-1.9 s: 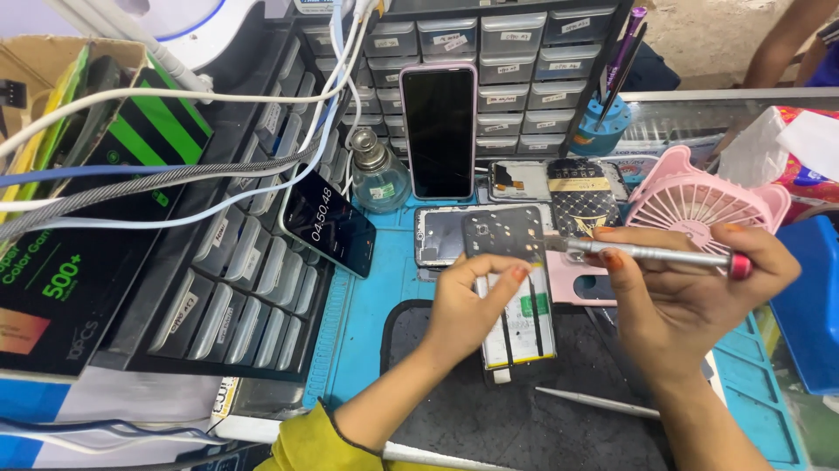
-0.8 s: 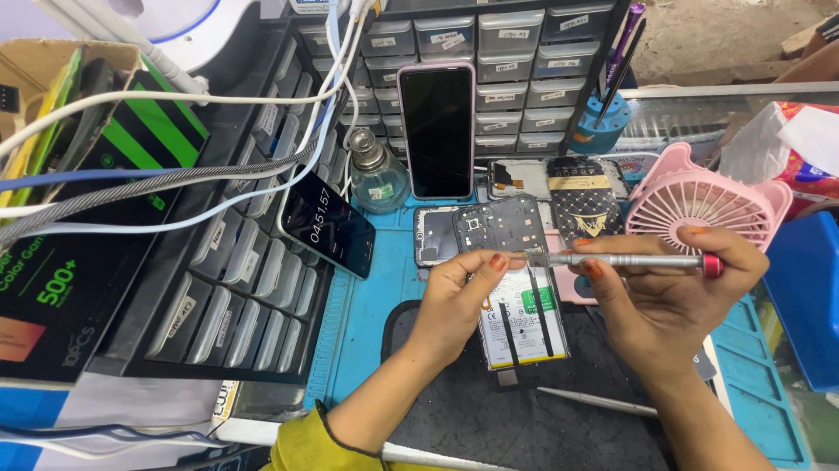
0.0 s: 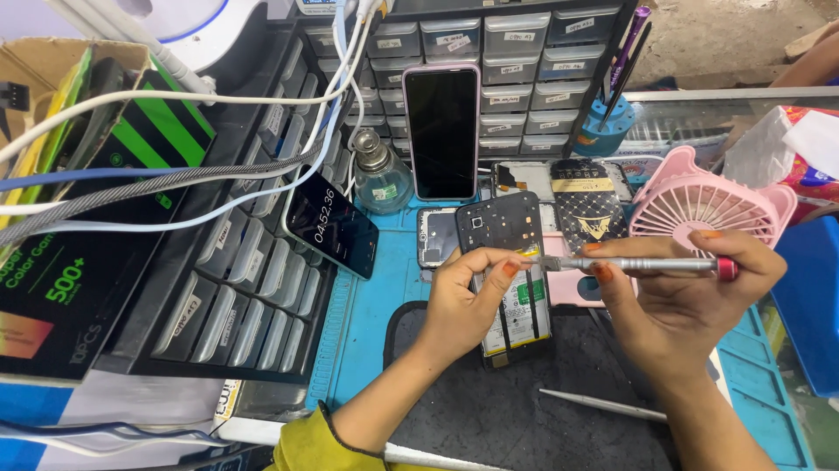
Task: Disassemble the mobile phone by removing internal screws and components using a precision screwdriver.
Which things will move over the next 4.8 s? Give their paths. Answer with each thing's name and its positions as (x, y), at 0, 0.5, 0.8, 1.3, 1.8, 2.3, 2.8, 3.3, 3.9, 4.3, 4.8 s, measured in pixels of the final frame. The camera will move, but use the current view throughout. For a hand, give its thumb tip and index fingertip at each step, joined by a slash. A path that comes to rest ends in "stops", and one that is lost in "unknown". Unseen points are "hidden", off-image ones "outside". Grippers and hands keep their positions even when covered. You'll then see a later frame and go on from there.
opened phone with exposed battery: (509, 277) (512, 281) (523, 282) (527, 286) stops
silver precision screwdriver with red cap: (629, 264) (635, 252) (623, 244) (631, 243) (636, 265) (642, 261) (613, 236) (615, 234) (616, 234) (619, 233) (624, 234)
left hand: (515, 262)/(528, 267) (506, 272)/(524, 234) (520, 277)/(478, 197) (527, 284)/(500, 207) (532, 292)/(494, 215) (531, 293)/(498, 215) (531, 294)/(510, 219) (532, 294)/(511, 220) (530, 293)/(508, 217) stops
right hand: (599, 262)/(693, 254) (608, 253)/(708, 238) (603, 247)/(694, 227) (610, 244)/(701, 228) (601, 265)/(705, 272) (614, 260)/(717, 252) (610, 239)/(659, 199) (613, 233)/(662, 200) (613, 236)/(665, 199) (616, 234)/(674, 198) (615, 233)/(688, 203)

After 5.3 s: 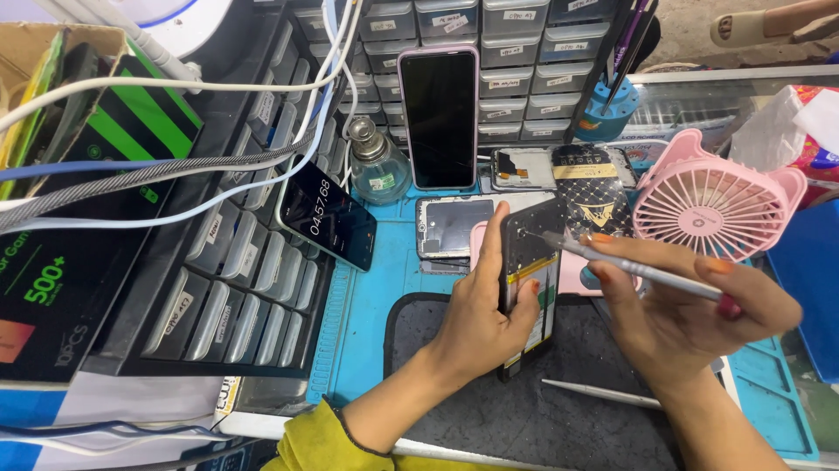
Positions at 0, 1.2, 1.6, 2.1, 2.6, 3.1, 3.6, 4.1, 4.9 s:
opened phone with exposed battery: (530, 283) (531, 283) (534, 284) (530, 282) (416, 231) (415, 231) (456, 258) (495, 287) (489, 274)
silver precision screwdriver with red cap: (634, 267) (639, 265) (648, 259) (639, 258) (611, 222) (531, 250) (587, 220) (589, 227) (593, 228)
left hand: (531, 284)/(505, 208) (532, 286)/(506, 210) (534, 289)/(510, 213) (533, 286)/(507, 208) (405, 227)/(350, 148) (407, 224)/(355, 148) (443, 245)/(413, 160) (497, 244)/(503, 235) (491, 240)/(494, 240)
right hand: (600, 246)/(621, 272) (636, 246)/(717, 267) (628, 261)/(726, 262) (614, 249)/(709, 260) (603, 224)/(659, 209) (536, 256)/(563, 257) (597, 224)/(641, 218) (603, 229)/(645, 210) (594, 231)/(648, 214)

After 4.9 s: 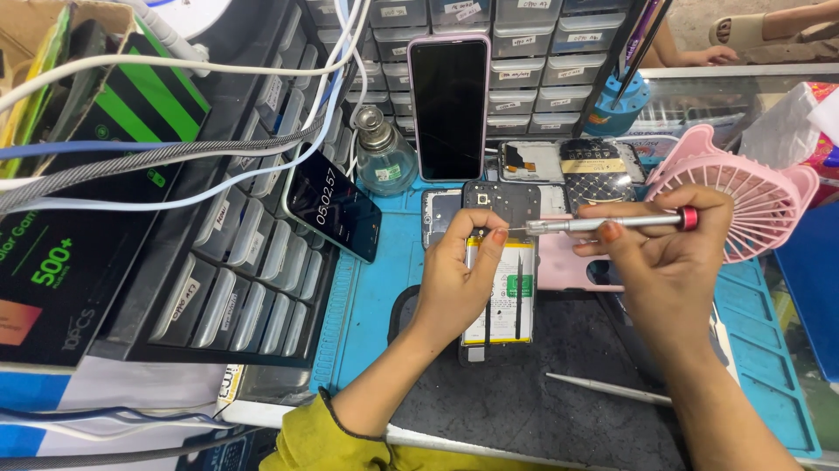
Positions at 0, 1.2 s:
opened phone with exposed battery: (498, 268) (522, 275)
silver precision screwdriver with red cap: (606, 224) (613, 263)
left hand: (501, 234)/(504, 234) (519, 268)/(499, 198)
right hand: (607, 226)/(663, 210) (623, 264)/(665, 272)

